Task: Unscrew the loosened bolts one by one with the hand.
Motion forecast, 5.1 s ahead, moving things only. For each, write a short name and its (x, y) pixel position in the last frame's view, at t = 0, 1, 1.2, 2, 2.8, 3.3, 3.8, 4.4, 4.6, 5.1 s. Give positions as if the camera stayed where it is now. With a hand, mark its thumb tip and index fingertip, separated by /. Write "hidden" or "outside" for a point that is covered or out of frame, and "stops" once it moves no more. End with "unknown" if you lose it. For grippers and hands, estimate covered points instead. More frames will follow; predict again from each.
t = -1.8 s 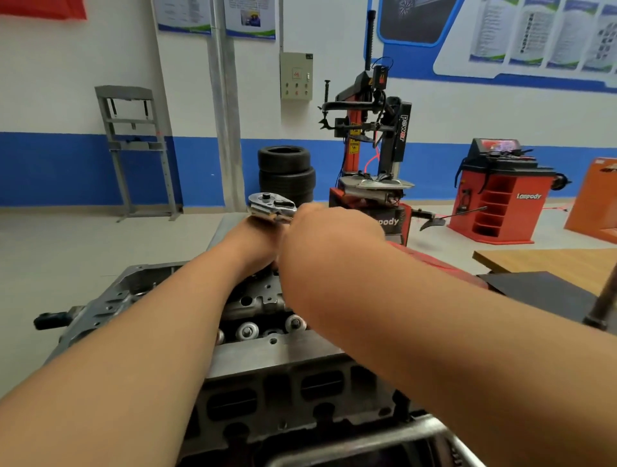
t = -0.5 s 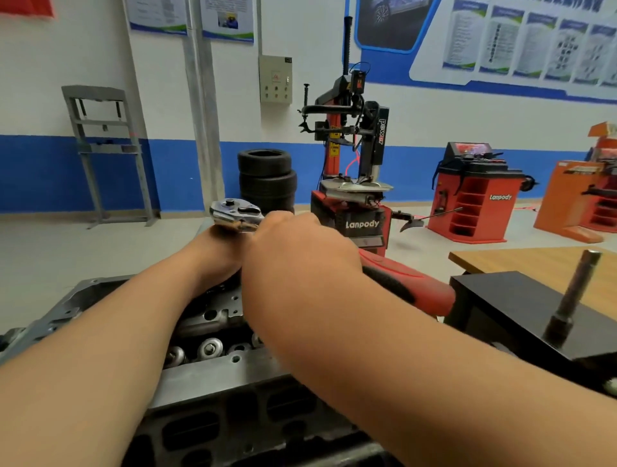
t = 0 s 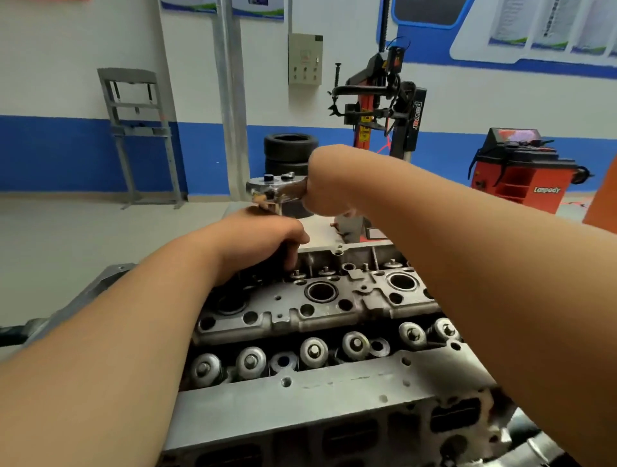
ratchet wrench with red handle and socket extension: (294, 187) (307, 202) (306, 189) (315, 200) (291, 187) (312, 200) (318, 200) (283, 189) (299, 191) (294, 200)
left hand: (311, 235)/(295, 264) (305, 235)/(312, 254) (322, 224)/(302, 254) (298, 232)/(302, 257) (316, 226)/(294, 259) (287, 224)/(301, 233) (303, 223)/(307, 245) (306, 220)/(291, 262) (304, 220)/(287, 263) (302, 228)/(304, 227)
right hand: (315, 192)/(324, 197) (342, 239)/(346, 223) (321, 196)/(332, 201) (335, 238)/(343, 213) (302, 191)/(311, 194) (335, 233)/(346, 227) (344, 219)/(351, 216) (291, 189)/(296, 197) (313, 197)/(319, 198) (322, 243)/(328, 202)

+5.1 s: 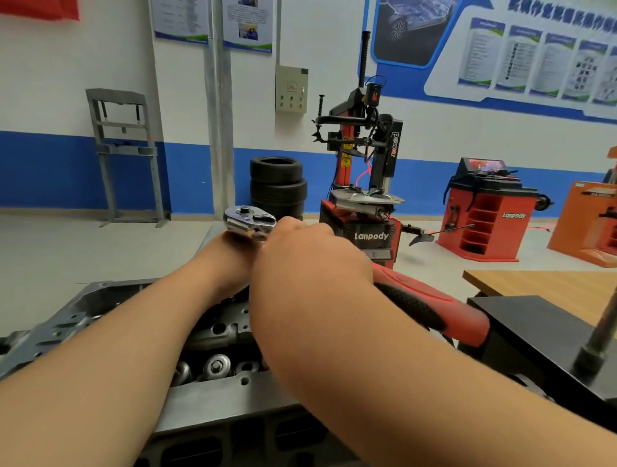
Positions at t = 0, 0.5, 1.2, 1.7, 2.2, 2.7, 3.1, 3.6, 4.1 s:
ratchet wrench with red handle and socket extension: (265, 224) (251, 215) (285, 224) (282, 217) (258, 215) (285, 226) (284, 223) (258, 213) (284, 221)
left hand: (274, 250)/(276, 249) (279, 247)/(273, 269) (273, 252)/(265, 285) (280, 249)/(261, 281) (279, 243)/(258, 277) (268, 248)/(267, 279) (276, 247)/(266, 277) (280, 243)/(264, 271) (275, 243)/(260, 272)
right hand: (285, 263)/(293, 227) (251, 223)/(250, 221) (309, 266)/(311, 225) (293, 229)/(304, 229) (260, 217)/(265, 213) (309, 258)/(318, 228) (307, 242)/(311, 234) (261, 218)/(270, 220) (315, 237)/(314, 230)

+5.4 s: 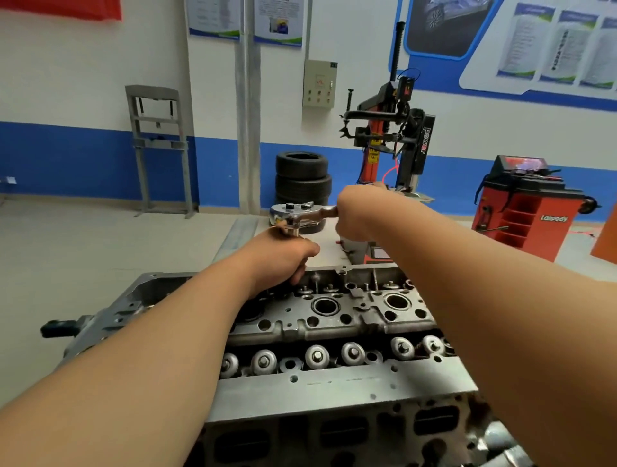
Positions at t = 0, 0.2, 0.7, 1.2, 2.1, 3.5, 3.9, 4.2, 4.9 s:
ratchet wrench with red handle and socket extension: (323, 213) (346, 225) (336, 234) (296, 212) (313, 234) (316, 228) (336, 213) (303, 210) (329, 234)
left hand: (319, 246)/(301, 279) (316, 245)/(302, 279) (314, 248)/(304, 274) (324, 232)/(325, 239) (303, 238)/(307, 238) (290, 243)/(300, 252) (317, 253)/(306, 279) (315, 252)/(319, 266) (298, 254)/(306, 270)
right hand: (344, 222)/(347, 219) (372, 259)/(377, 227) (372, 263)/(367, 240) (292, 216)/(297, 205) (343, 269)/(341, 254) (330, 268)/(334, 240) (357, 228)/(361, 223) (319, 218)/(324, 199) (358, 278)/(364, 245)

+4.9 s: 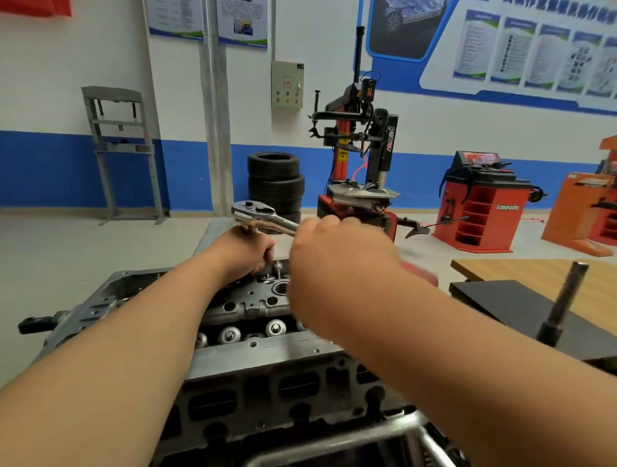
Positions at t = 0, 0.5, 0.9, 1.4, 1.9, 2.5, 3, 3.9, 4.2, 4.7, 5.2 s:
ratchet wrench with red handle and socket extension: (284, 225) (277, 207) (257, 209) (292, 221) (254, 212) (281, 215) (271, 213) (269, 218) (281, 209) (258, 208) (274, 222)
left hand: (261, 246)/(267, 259) (281, 241)/(271, 257) (274, 238)/(267, 260) (267, 240)/(263, 263) (277, 244)/(268, 260) (267, 243)/(269, 256) (283, 245)/(271, 264) (256, 247)/(262, 260) (286, 246)/(272, 266) (271, 243)/(260, 269) (269, 247)/(264, 265)
right hand: (307, 260)/(313, 233) (291, 225)/(291, 205) (265, 221)/(268, 193) (315, 247)/(318, 229) (273, 220)/(263, 205) (313, 235)/(308, 218) (298, 220)/(293, 214) (277, 244)/(291, 244) (285, 244)/(288, 205) (268, 229)/(271, 196) (283, 244)/(291, 236)

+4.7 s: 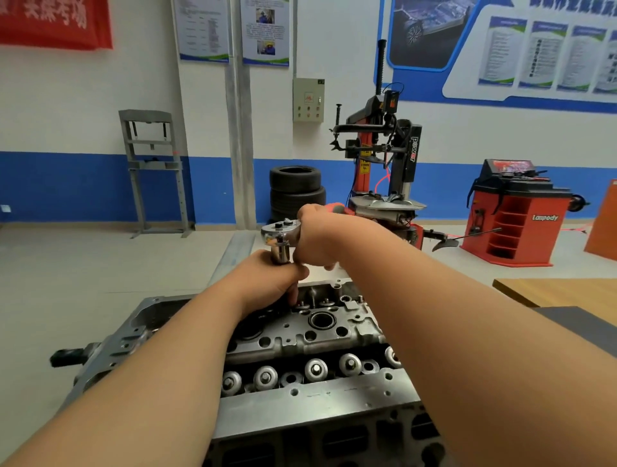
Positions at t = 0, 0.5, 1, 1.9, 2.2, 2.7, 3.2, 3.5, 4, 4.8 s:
ratchet wrench with red handle and socket extension: (291, 230) (311, 248) (285, 230) (306, 242) (293, 231) (286, 231) (308, 244) (305, 233) (299, 233) (300, 231)
left hand: (306, 269)/(295, 298) (303, 272)/(298, 293) (305, 272)/(301, 291) (289, 273)/(292, 293) (312, 268)/(306, 288) (302, 270)/(295, 295) (298, 267)/(299, 291) (317, 261)/(305, 285) (302, 264)/(296, 284) (318, 255)/(307, 279)
right hand: (301, 252)/(303, 217) (324, 275)/(331, 265) (290, 257)/(280, 213) (317, 266)/(336, 261) (306, 249)/(293, 220) (288, 242)/(276, 218) (330, 269)/(339, 261) (316, 241)/(323, 240) (313, 239)/(316, 231) (305, 237)/(312, 240)

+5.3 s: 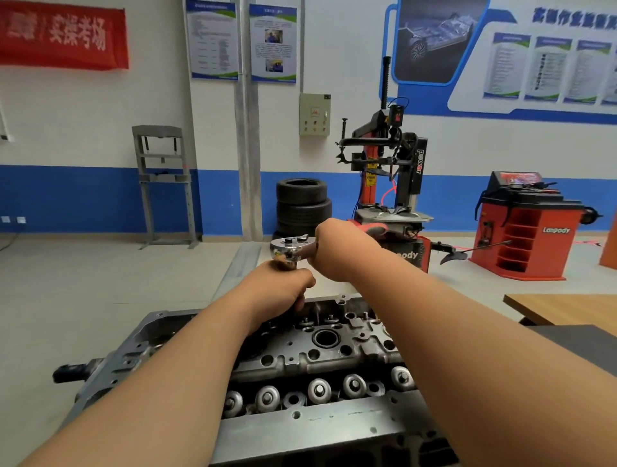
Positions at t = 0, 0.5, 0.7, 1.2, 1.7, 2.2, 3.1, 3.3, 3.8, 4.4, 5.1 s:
ratchet wrench with red handle and socket extension: (306, 247) (316, 257) (328, 249) (299, 244) (317, 259) (294, 243) (303, 259) (316, 255) (294, 245) (319, 256) (289, 243)
left hand: (313, 277)/(303, 303) (311, 278)/(315, 291) (325, 283)/(311, 304) (320, 281)/(301, 309) (298, 279)/(307, 294) (317, 283)/(308, 308) (311, 280)/(315, 279) (305, 286)/(302, 311) (319, 308)/(321, 303) (292, 297)/(309, 307) (313, 306)/(306, 303)
right hand: (315, 253)/(321, 254) (332, 297)/(344, 279) (341, 262)/(351, 265) (298, 247)/(309, 251) (327, 316)/(335, 268) (296, 250)/(304, 249) (337, 323)/(328, 257) (336, 283)/(347, 278) (292, 250)/(300, 251) (336, 295)/(344, 259) (282, 258)/(283, 248)

